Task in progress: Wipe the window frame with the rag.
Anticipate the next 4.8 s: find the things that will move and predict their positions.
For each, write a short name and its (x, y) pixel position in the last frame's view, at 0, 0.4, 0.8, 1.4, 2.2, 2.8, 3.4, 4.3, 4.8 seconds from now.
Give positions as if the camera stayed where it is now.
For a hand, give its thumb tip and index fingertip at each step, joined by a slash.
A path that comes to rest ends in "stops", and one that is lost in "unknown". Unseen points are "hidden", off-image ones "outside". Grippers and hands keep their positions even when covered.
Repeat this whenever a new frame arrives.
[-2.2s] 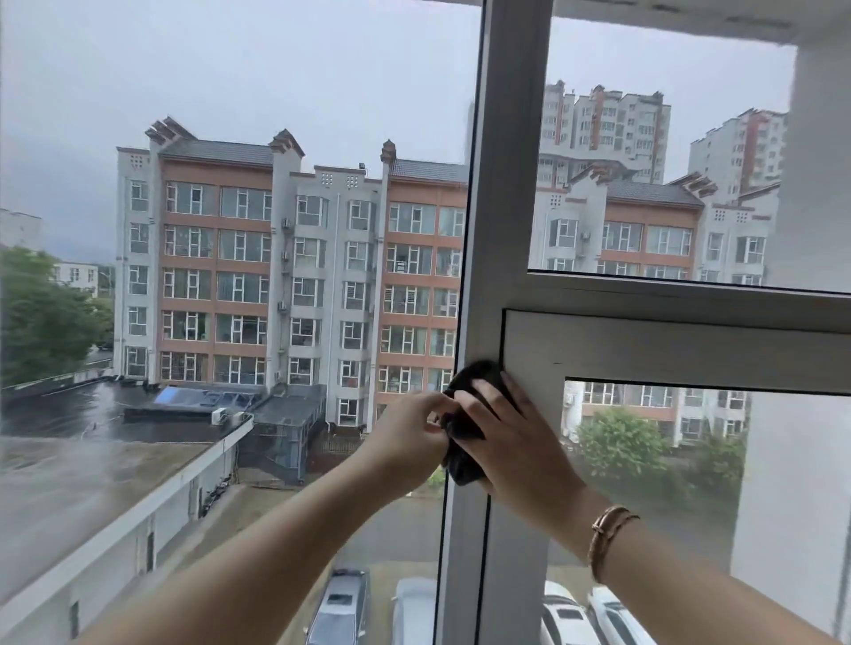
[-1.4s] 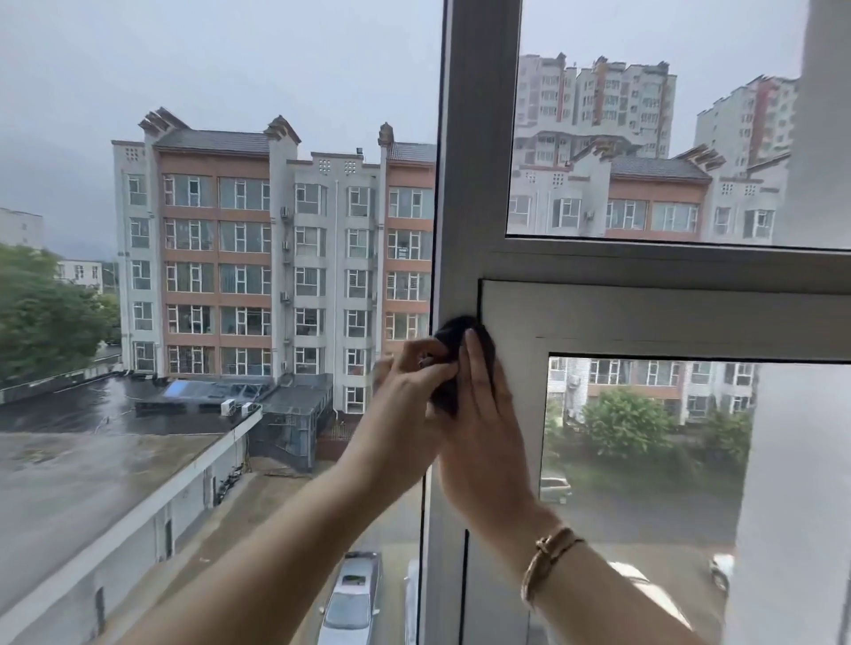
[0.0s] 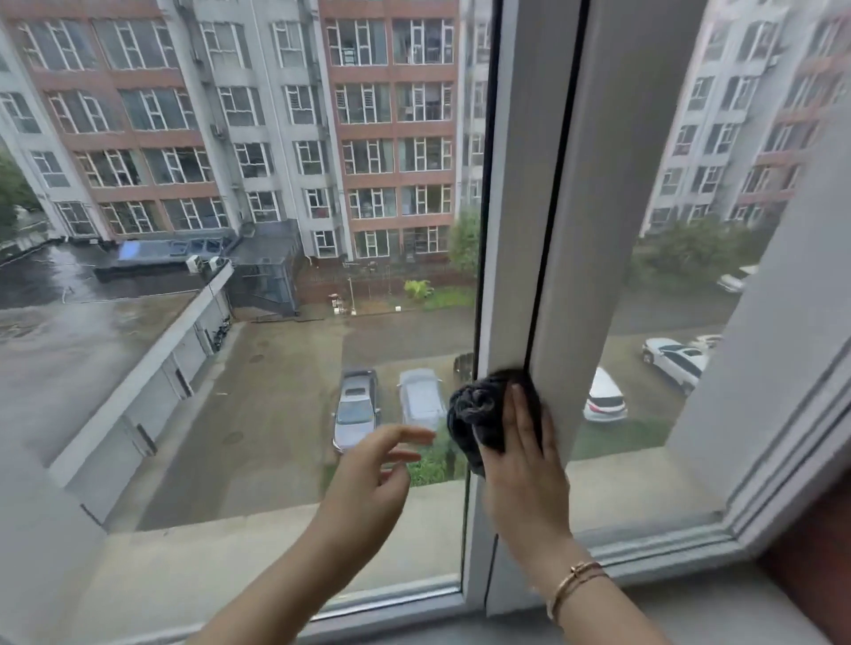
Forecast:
dark gray rag: (489, 415) (482, 442) (475, 523) (473, 550) (469, 587) (473, 602) (494, 629) (540, 535) (531, 494)
left hand: (393, 467)/(438, 443) (426, 546)/(462, 533) (399, 611)/(427, 598) (379, 629)/(402, 614) (388, 639)/(407, 623) (405, 643)/(424, 628) (419, 643)/(438, 630) (438, 618)/(460, 606) (443, 603)/(468, 591)
right hand: (497, 451)/(479, 400) (475, 475)/(476, 423) (472, 554)/(468, 506) (467, 577)/(466, 536) (467, 619)/(473, 595) (471, 638)/(472, 618) (502, 644)/(527, 621) (504, 561)/(505, 514) (491, 511)/(500, 479)

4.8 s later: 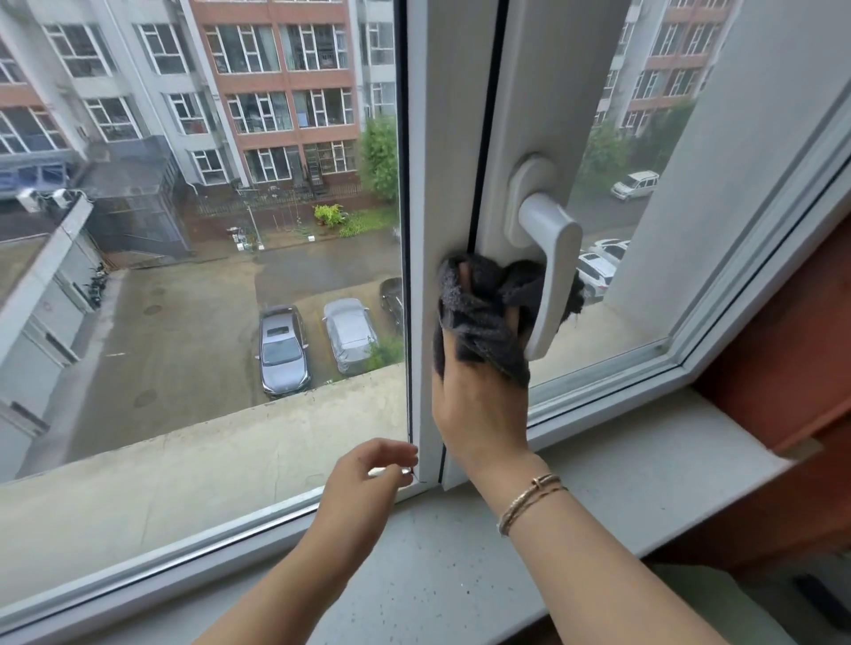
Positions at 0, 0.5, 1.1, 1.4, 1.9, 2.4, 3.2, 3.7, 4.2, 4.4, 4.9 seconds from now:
dark gray rag: (500, 313) (511, 287) (585, 259) outside (614, 26) (729, 112) hidden hidden (669, 139) (694, 147) (737, 200)
left hand: (391, 476)/(424, 453) (382, 436)/(423, 412) (394, 349)/(449, 312) (466, 50)/outside (530, 38)/(509, 51) outside/(621, 68) unknown
right hand: (446, 347)/(454, 302) (442, 319)/(471, 237) (544, 291)/(517, 156) (610, 161)/outside (603, 76)/outside outside outside/(760, 48) unknown

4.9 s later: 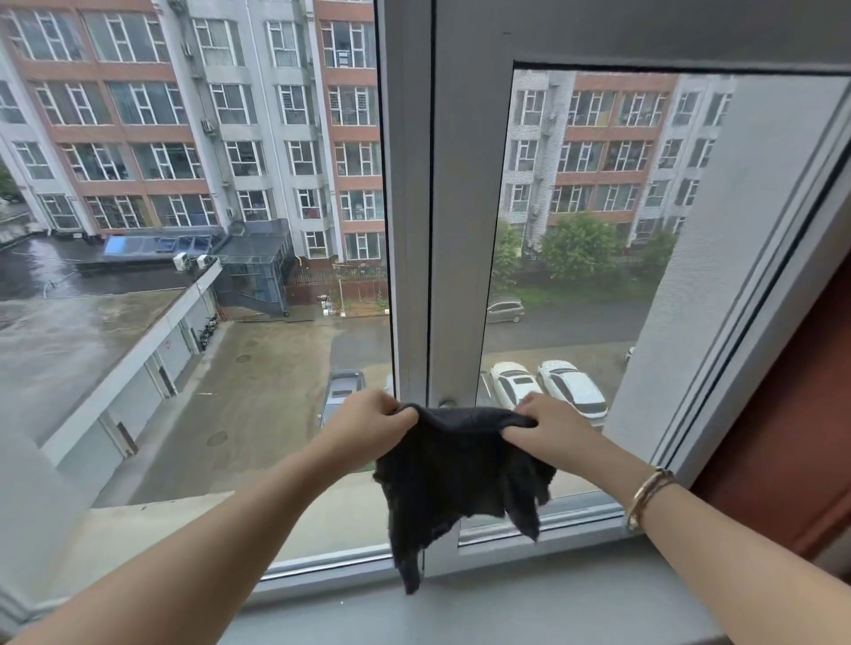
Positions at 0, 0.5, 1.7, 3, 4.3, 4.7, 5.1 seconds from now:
dark gray rag: (459, 468) (456, 392) (445, 322) (463, 114) outside outside outside
left hand: (412, 411)/(390, 440) (436, 399)/(453, 366) (386, 243)/(390, 106) (403, 134)/outside outside outside outside
right hand: (504, 428)/(519, 446) (486, 408)/(455, 382) (428, 344)/(439, 309) (428, 159)/(449, 104) outside outside outside

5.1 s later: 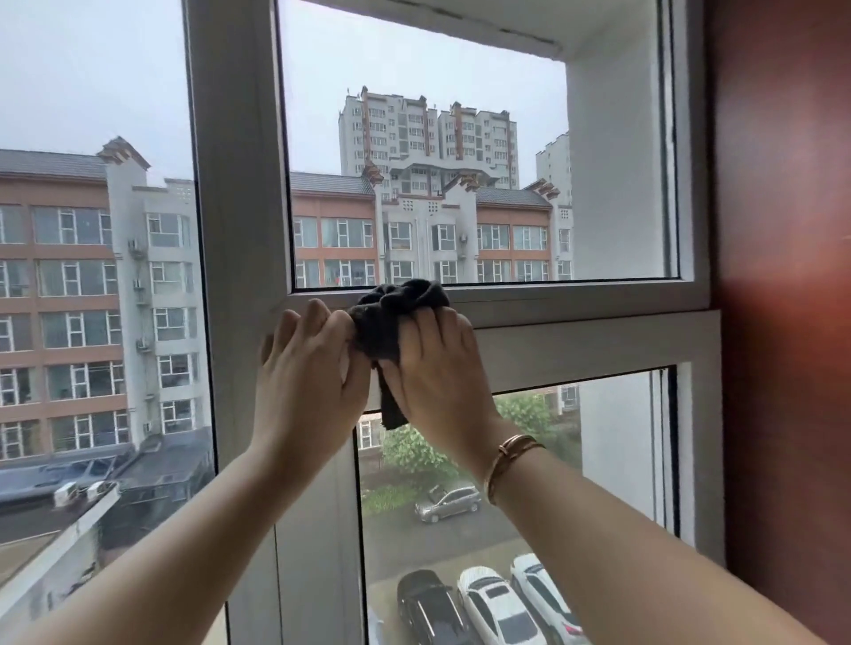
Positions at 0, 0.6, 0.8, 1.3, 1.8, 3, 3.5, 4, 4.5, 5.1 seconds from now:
dark gray rag: (391, 324) (565, 313) (619, 309) (697, 314) (706, 326) (721, 499) (716, 560) (711, 578) (710, 611) outside
left hand: (355, 344)/(348, 355) (513, 330)/(496, 324) (574, 320)/(562, 314) (617, 309)/(612, 310) (629, 317)/(613, 318) (715, 519)/(705, 478) (672, 603)/(693, 571) outside/(703, 615) outside outside
right hand: (390, 345)/(406, 321) (566, 324)/(579, 318) (626, 320)/(629, 313) (695, 335)/(696, 313) (696, 350)/(688, 344) (713, 497)/(727, 484) (707, 597)/(706, 549) (705, 613)/(693, 567) outside/(689, 596) outside

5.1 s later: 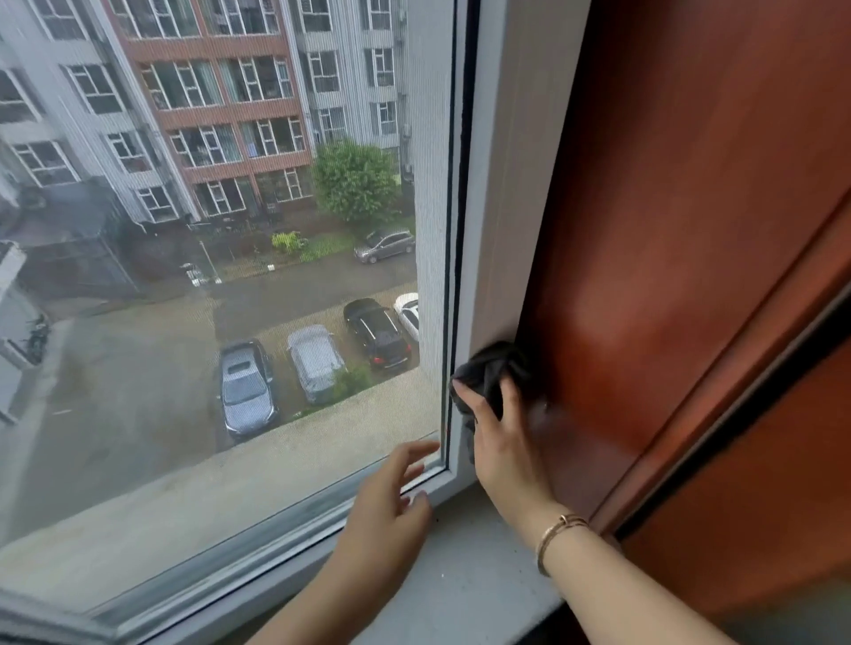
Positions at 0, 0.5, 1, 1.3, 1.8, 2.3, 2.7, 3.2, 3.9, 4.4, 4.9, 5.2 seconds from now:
dark gray rag: (492, 378) (496, 394) (460, 476) (450, 466) (469, 363) outside hidden hidden hidden hidden hidden hidden
left hand: (416, 493)/(450, 447) (420, 470)/(441, 427) (421, 504)/(442, 466) (409, 512)/(431, 473) (413, 455)/(454, 405) outside unknown
right hand: (476, 428)/(455, 377) (483, 433)/(472, 400) (475, 481)/(490, 454) (468, 462)/(480, 444) (500, 353)/(511, 318) outside unknown

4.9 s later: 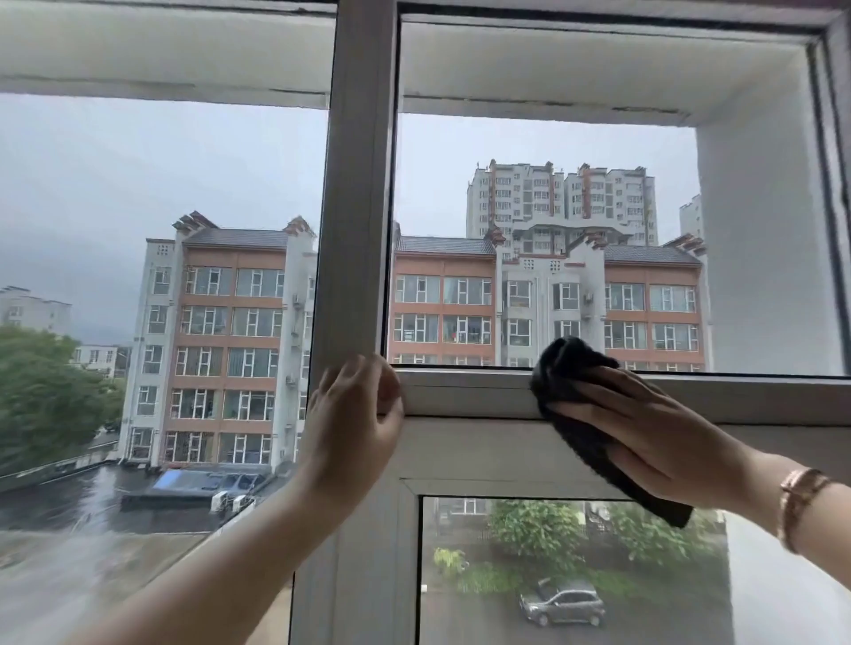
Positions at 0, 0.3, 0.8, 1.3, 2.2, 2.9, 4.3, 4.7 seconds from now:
dark gray rag: (582, 406) (524, 397) outside (716, 395) outside outside (836, 94) (821, 21)
left hand: (397, 398)/(397, 393) (475, 386)/(486, 383) (619, 404)/(630, 401) (619, 404)/(628, 403) (800, 393)/(833, 402) (798, 383)/(814, 392) (773, 86)/(783, 93) (722, 74)/(734, 80)
right hand: (601, 433)/(551, 400) (532, 432)/(492, 406) outside/(823, 423) (717, 436)/(678, 420) outside outside (841, 59)/(839, 44) (835, 17)/(824, 19)

